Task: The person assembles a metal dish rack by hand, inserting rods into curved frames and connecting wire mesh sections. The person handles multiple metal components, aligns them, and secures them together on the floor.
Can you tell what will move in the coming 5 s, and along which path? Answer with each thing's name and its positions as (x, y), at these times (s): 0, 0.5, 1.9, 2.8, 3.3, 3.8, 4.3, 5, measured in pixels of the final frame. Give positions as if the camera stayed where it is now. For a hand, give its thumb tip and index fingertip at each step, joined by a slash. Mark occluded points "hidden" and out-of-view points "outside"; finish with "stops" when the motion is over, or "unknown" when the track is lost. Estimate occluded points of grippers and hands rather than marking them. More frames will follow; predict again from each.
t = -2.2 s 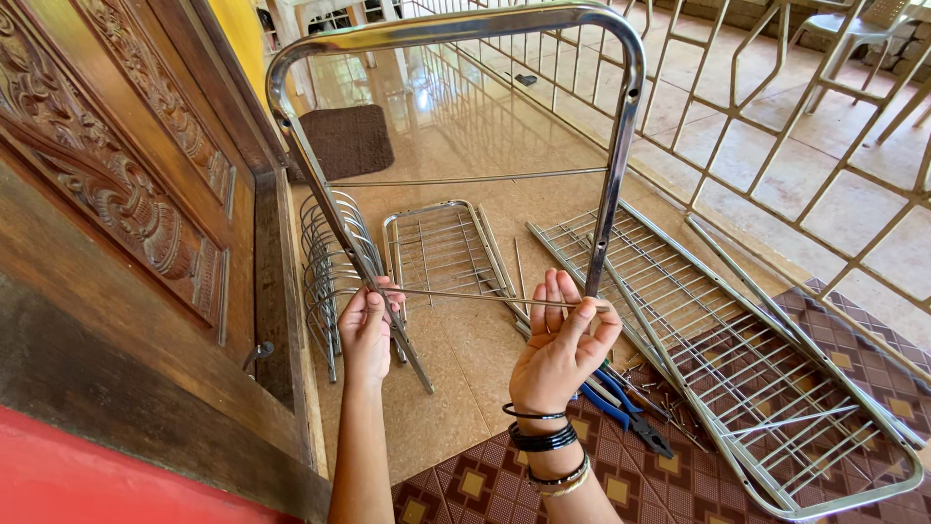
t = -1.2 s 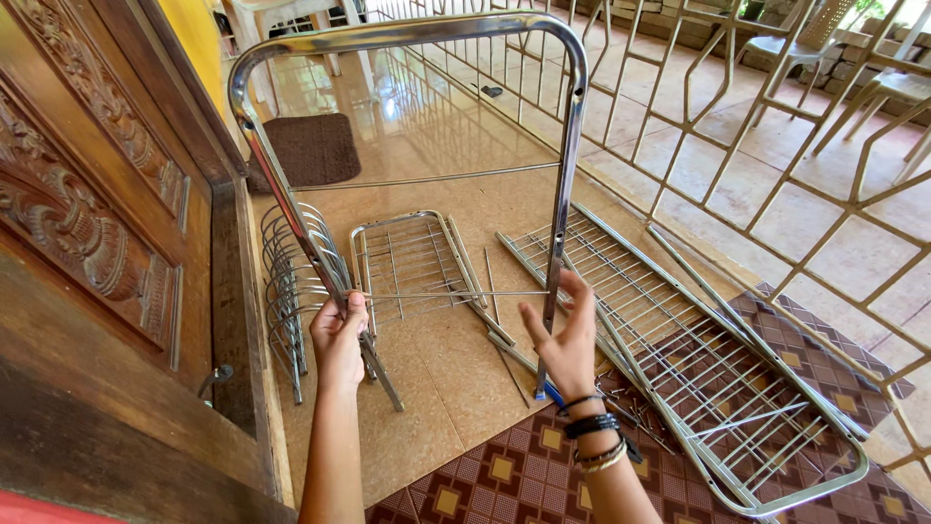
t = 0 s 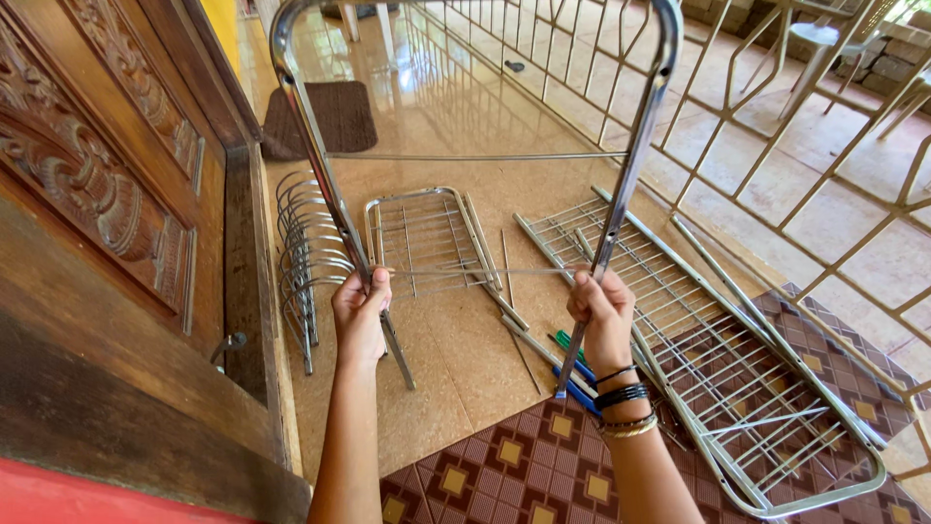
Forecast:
U-shaped chrome frame with blue foot cap: (473, 160) (479, 157) (477, 173) (486, 165) (480, 180) (490, 334) (483, 345) (469, 345)
thin metal rod: (477, 271) (481, 271) (484, 271) (489, 268) (478, 261) (485, 316) (480, 334) (462, 329)
left hand: (385, 273)/(389, 276) (384, 268)/(390, 273) (386, 267)/(393, 275) (391, 266)/(400, 274) (383, 271)/(387, 246) (409, 331)/(402, 308) (418, 362)/(404, 332) (408, 362)/(395, 329)
right hand: (581, 278)/(571, 269) (572, 279)/(574, 268) (584, 276)/(577, 266) (582, 268)/(580, 272) (577, 254)/(587, 277) (555, 313)/(574, 309) (545, 342)/(551, 319) (544, 358)/(558, 354)

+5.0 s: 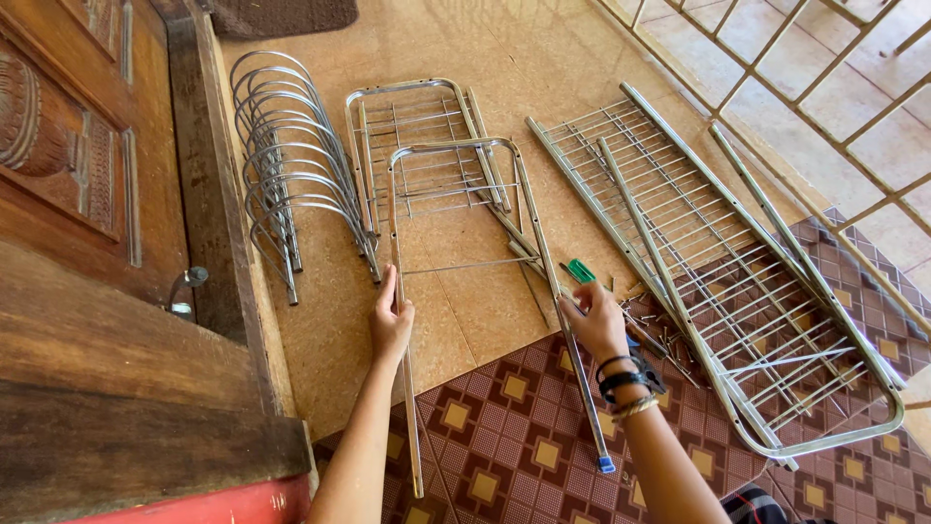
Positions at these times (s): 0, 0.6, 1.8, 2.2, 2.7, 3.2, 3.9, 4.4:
U-shaped chrome frame with blue foot cap: (477, 284) (477, 295) (477, 284) (478, 281) (484, 282) (477, 268) (466, 266) (465, 266)
thin metal rod: (468, 265) (468, 272) (469, 253) (467, 250) (474, 246) (467, 242) (453, 238) (453, 238)
left hand: (407, 302)/(391, 264) (408, 306)/(389, 274) (387, 301)/(384, 277) (394, 306)/(381, 272) (395, 306)/(383, 275) (409, 302)/(401, 279) (405, 311)/(385, 277) (402, 310)/(388, 277)
right hand: (561, 299)/(577, 295) (560, 332)/(569, 323) (566, 328)/(575, 309) (590, 316)/(563, 311) (573, 339)/(575, 297) (568, 329)/(578, 282) (589, 290)/(595, 285) (606, 300)/(606, 294)

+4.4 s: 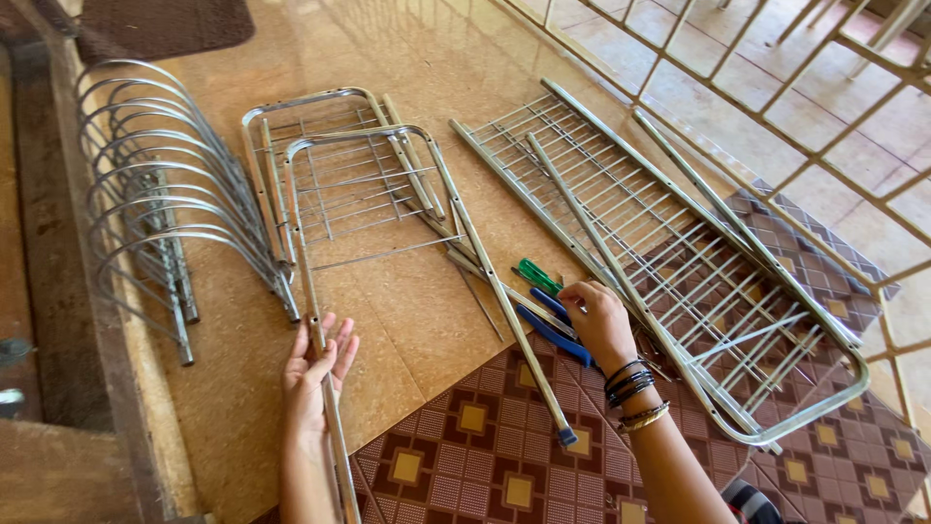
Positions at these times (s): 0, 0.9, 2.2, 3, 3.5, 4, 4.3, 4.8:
U-shaped chrome frame with blue foot cap: (404, 284) (385, 281) (402, 276) (398, 270) (397, 270) (400, 280) (398, 286) (400, 294)
thin metal rod: (479, 301) (478, 301) (468, 337) (411, 373) (405, 371) (408, 367) (411, 368) (429, 358)
left hand: (334, 345)/(314, 308) (299, 350)/(299, 319) (331, 346)/(313, 308) (311, 344)/(304, 310) (307, 343)/(304, 312) (337, 336)/(357, 315) (367, 376)/(352, 342) (364, 397)/(354, 351)
right hand: (565, 301)/(564, 296) (501, 308)/(502, 312) (559, 352)/(537, 333) (478, 370)/(466, 359) (477, 364)/(463, 353) (461, 357)/(455, 346) (456, 357)/(454, 344) (501, 344)/(519, 314)

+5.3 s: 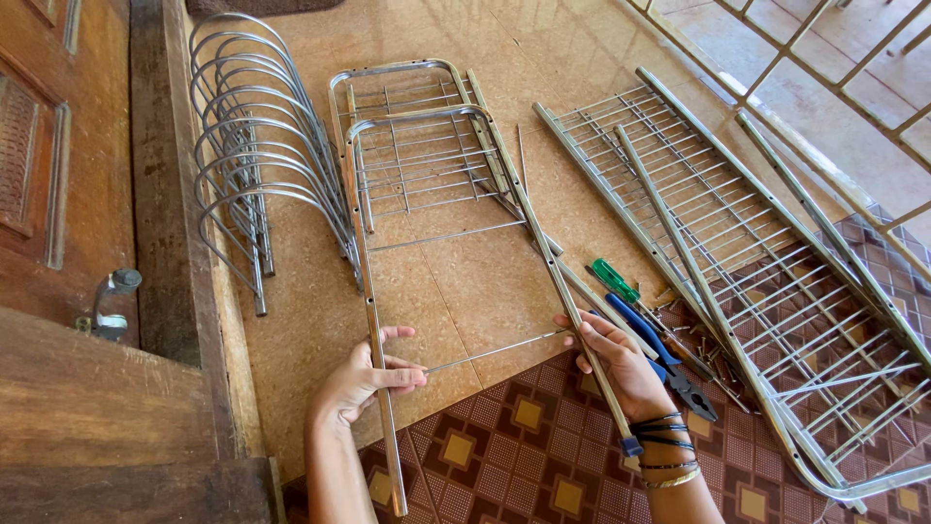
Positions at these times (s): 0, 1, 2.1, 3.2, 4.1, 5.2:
left hand: (417, 377)/(410, 334) (417, 374)/(407, 336) (421, 373)/(406, 337) (426, 372)/(386, 299) (402, 310)/(400, 326) (358, 304)/(389, 318)
right hand: (586, 324)/(563, 314) (585, 318)/(569, 305) (582, 317)/(568, 307) (553, 342)/(583, 311) (563, 334)/(577, 313) (570, 360)/(560, 345)

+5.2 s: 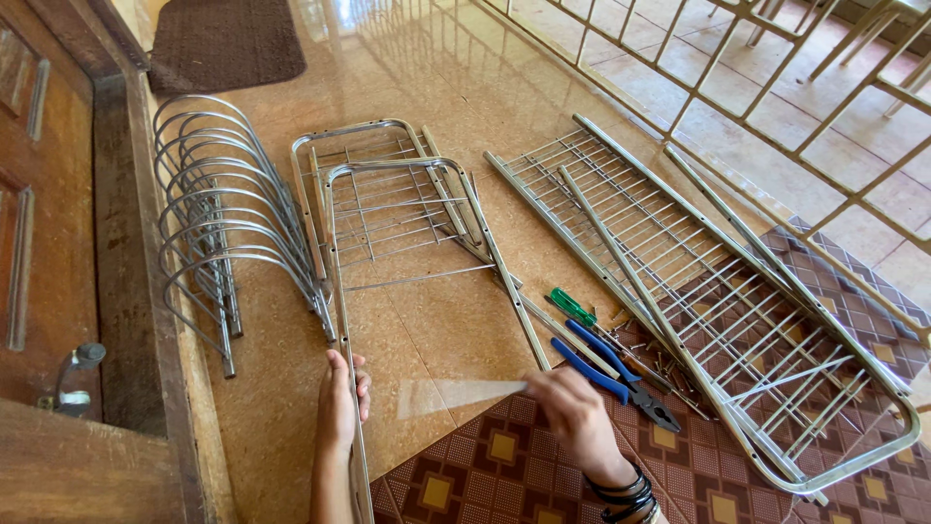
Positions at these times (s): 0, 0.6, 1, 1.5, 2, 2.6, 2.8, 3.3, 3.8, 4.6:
U-shaped chrome frame with blue foot cap: (433, 313) (447, 316) (445, 323) (456, 339) (459, 355) (459, 355) (456, 356) (453, 353) (445, 348) (460, 348)
thin metal rod: (419, 277) (440, 295) (442, 318) (457, 339) (460, 355) stops
U-shaped chrome frame with crossed rods: (732, 320) (732, 320) (731, 324) (733, 311) (700, 323) (672, 305) (664, 302) (686, 280) (701, 266) (725, 257)
wire mesh panel with side rails: (675, 274) (675, 274) (675, 274) (675, 274) (675, 274) (675, 274) (675, 274) (675, 274) (675, 274) (697, 280)
left hand: (330, 352)/(363, 363) (352, 374)/(363, 358) (368, 358)/(380, 372) (361, 356)/(385, 352) (358, 358)/(378, 371) (357, 361)/(377, 373) (357, 360)/(376, 374) (360, 357)/(374, 381) (363, 363)/(357, 373) (368, 357)/(352, 356)
right hand: (538, 387)/(528, 373) (604, 352)/(619, 334) (657, 341)/(674, 333) (712, 353)/(720, 339) (708, 384)/(701, 352) (711, 394)/(702, 371) (691, 389)/(689, 369) (671, 323)/(678, 319) (645, 304)/(652, 293) (648, 318)/(660, 311)

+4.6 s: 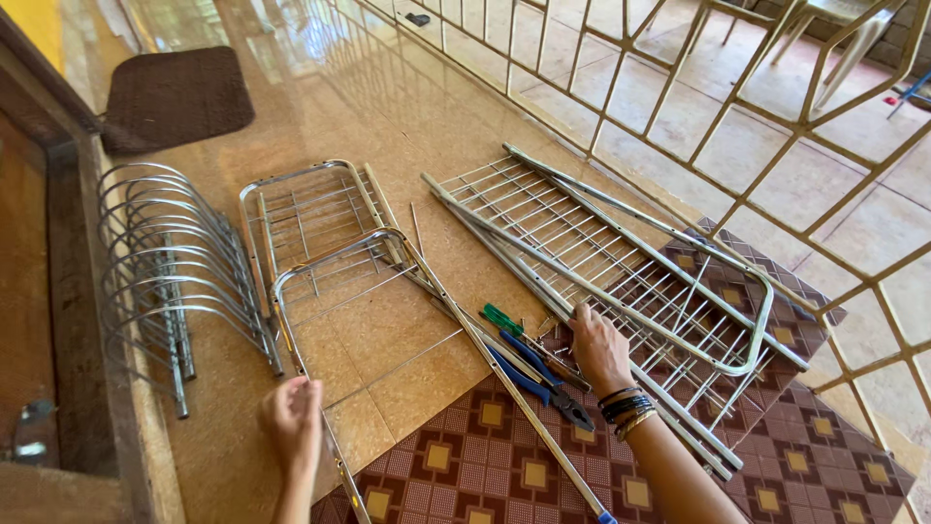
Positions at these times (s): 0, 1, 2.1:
wire mesh panel with side rails: (604, 288) (623, 288) (619, 238)
wire mesh panel with side rails: (596, 301) (582, 303) (552, 255)
left hand: (317, 383)/(303, 382) (549, 319)/(542, 322) (547, 232)/(530, 248)
right hand: (571, 324)/(582, 317) (574, 305)/(578, 306) (637, 214)/(632, 224)

